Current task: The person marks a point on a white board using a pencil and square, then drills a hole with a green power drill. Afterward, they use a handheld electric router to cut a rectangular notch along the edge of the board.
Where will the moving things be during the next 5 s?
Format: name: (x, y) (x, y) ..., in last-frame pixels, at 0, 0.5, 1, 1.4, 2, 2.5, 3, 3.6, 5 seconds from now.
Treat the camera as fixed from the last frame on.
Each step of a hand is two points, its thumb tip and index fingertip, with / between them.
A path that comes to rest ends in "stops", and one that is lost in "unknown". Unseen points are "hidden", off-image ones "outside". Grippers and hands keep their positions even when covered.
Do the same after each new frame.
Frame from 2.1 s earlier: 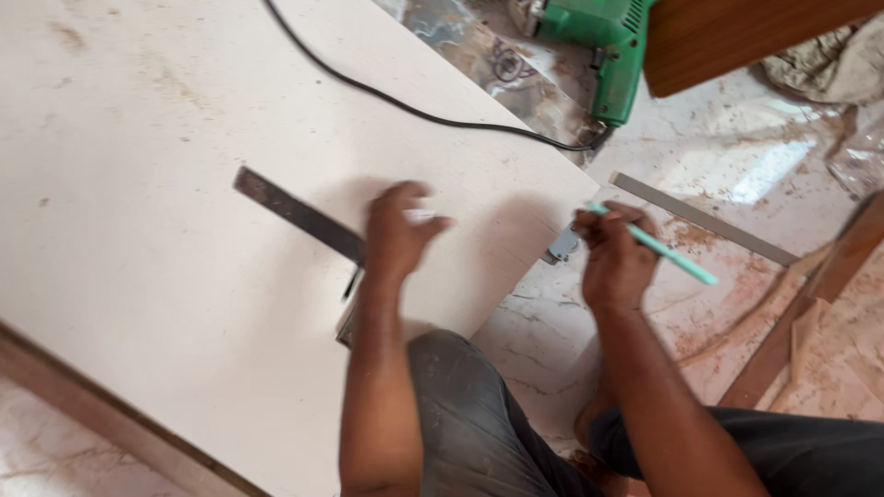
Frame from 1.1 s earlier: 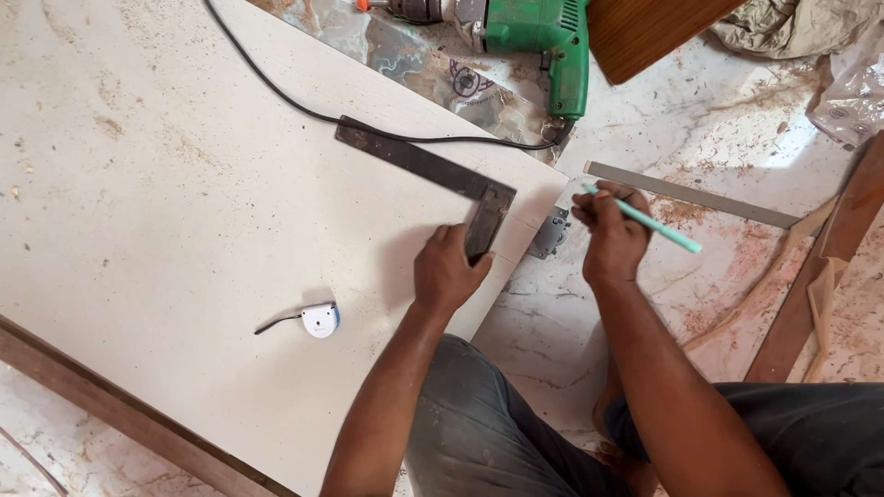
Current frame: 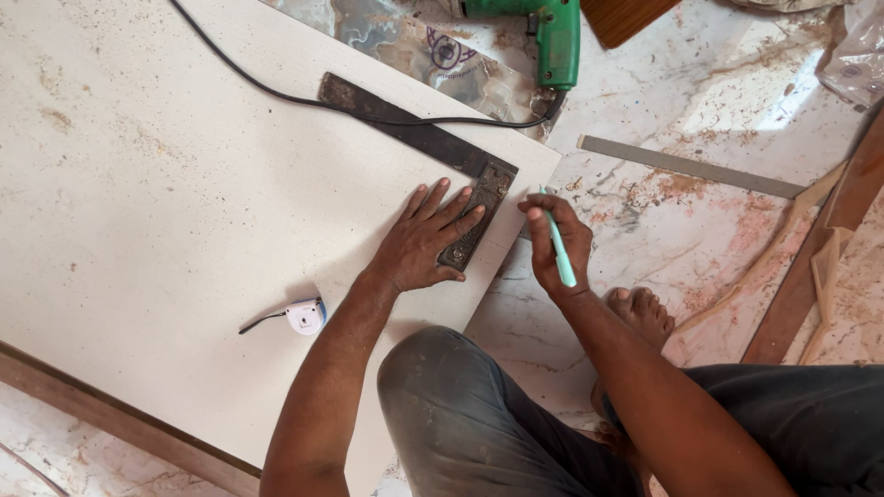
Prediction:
black metal try square: (447, 148) (454, 143) (451, 140) (453, 141) (448, 145) (456, 149) (375, 179) (310, 199) (343, 209)
mint green pencil: (557, 240) (544, 253) (534, 243) (519, 252) (522, 255) (637, 209) (671, 198) (636, 205) (647, 207)
green power drill: (536, 11) (536, 11) (536, 11) (536, 11) (536, 11) (536, 11) (536, 11) (536, 11) outside
left hand: (460, 287)/(484, 208) (466, 285)/(491, 208) (466, 280)/(490, 205) (466, 279)/(490, 205) (464, 284)/(488, 208) (487, 276)/(491, 210) (406, 267)/(384, 238) (362, 297)/(337, 275) (381, 303)/(358, 280)
right hand: (533, 209)/(530, 202) (523, 229)/(532, 221) (517, 230)/(525, 207) (504, 238)/(509, 218) (503, 231)/(498, 226) (607, 177)/(605, 164) (656, 173)/(663, 155) (611, 209)/(662, 169) outside

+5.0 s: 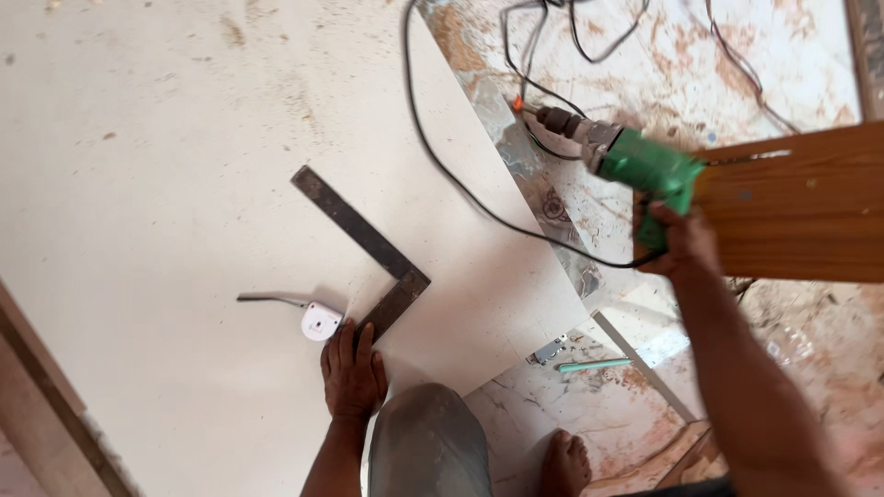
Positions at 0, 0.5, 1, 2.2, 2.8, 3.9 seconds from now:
green power drill: (641, 163) hidden hidden outside outside outside
left hand: (374, 355)/(366, 324) (394, 376)/(382, 342) outside/(476, 477) (651, 376)/(669, 369) (642, 375)/(670, 371) (618, 378)/(673, 360)

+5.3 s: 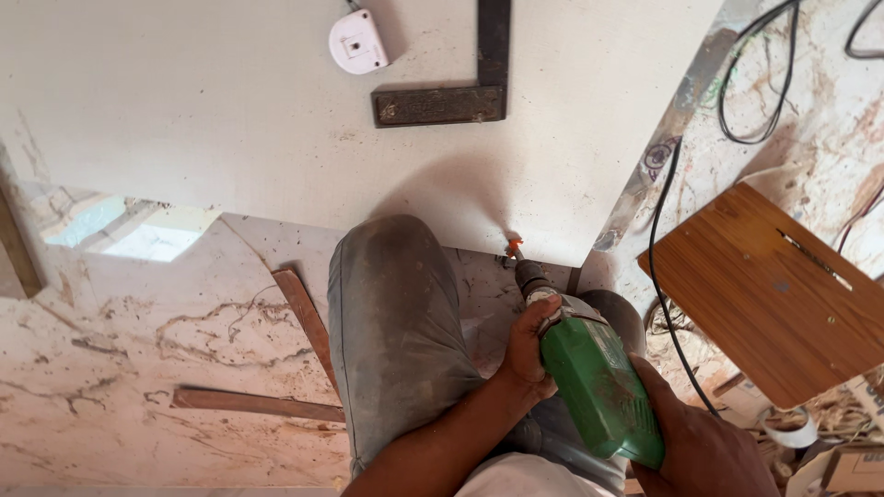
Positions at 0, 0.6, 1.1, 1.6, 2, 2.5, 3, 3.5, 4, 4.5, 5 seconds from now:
green power drill: (591, 373) (596, 375) (596, 378) (591, 373) (585, 376) (579, 377) (576, 376) (576, 380) (574, 380) (573, 380) (567, 382)
right hand: (638, 461)/(642, 353) (637, 464)/(652, 359) (636, 472)/(651, 360) (636, 466)/(642, 354) (631, 463)/(640, 355) (625, 457)/(635, 360) (615, 452)/(633, 363) (613, 455)/(630, 365) (606, 450)/(625, 363) (608, 452)/(624, 364) (605, 457)/(622, 373)

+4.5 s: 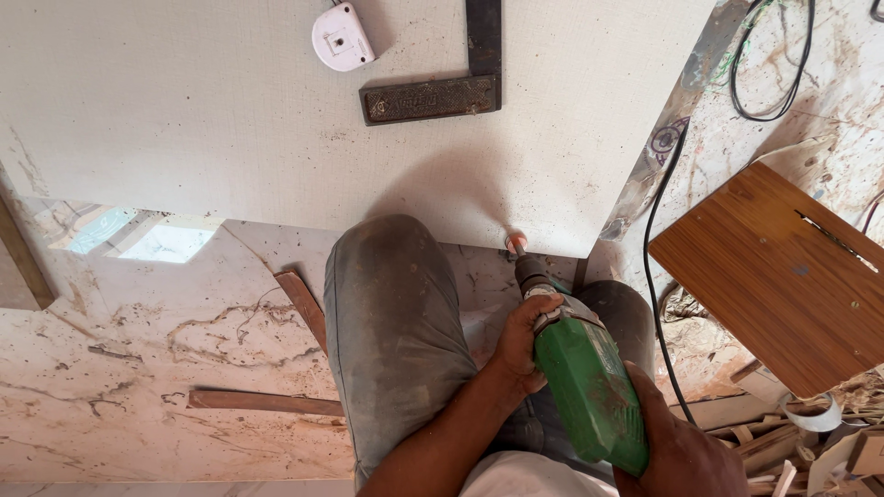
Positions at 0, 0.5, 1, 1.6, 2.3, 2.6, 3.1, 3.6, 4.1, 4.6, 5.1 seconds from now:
green power drill: (583, 378) (577, 380) (569, 376) (567, 374) (570, 365) (569, 363) (572, 365) (571, 361) (570, 349) stops
left hand: (555, 298)/(587, 311) (551, 299)/(590, 315) (549, 299)/(583, 314) (549, 299)/(586, 315) (555, 291)/(586, 312) (552, 294)/(586, 312) (554, 297)/(586, 315) (550, 296)/(586, 314) (547, 289)/(588, 304) stops
right hand: (621, 451)/(636, 361) (618, 453)/(635, 367) (599, 415)/(627, 377) (610, 410)/(615, 380) unknown

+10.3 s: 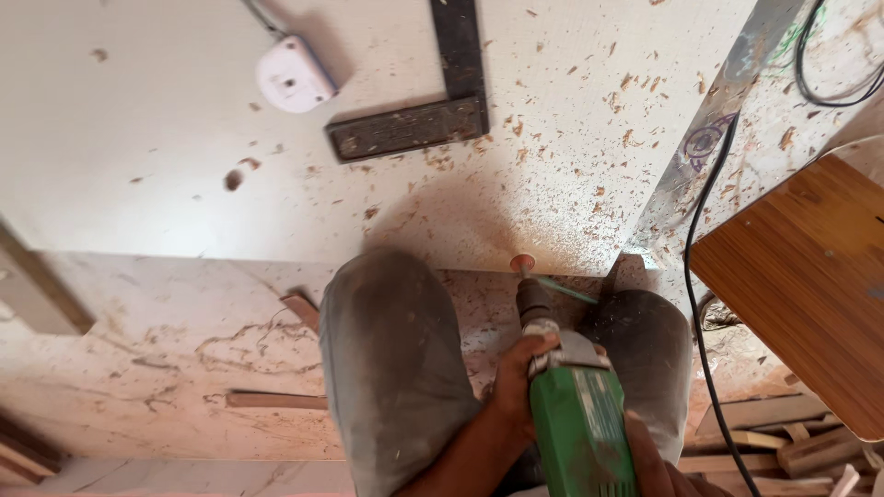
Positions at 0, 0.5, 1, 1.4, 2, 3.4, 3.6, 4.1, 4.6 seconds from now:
green power drill: (577, 414) (587, 432) (571, 435) (563, 435) (562, 437) (564, 434) (566, 430) (569, 423) (571, 420)
left hand: (546, 338)/(596, 351) (570, 359)/(594, 374) (552, 358)/(596, 370) (544, 357)/(593, 369) (544, 354)/(590, 367) (555, 354)/(570, 341) (553, 352)/(566, 341) (553, 344)/(571, 340) (553, 344)/(581, 344)
right hand: (608, 461)/(652, 403) (606, 487)/(653, 426) outside/(626, 430) outside/(614, 430) outside/(608, 427) unknown

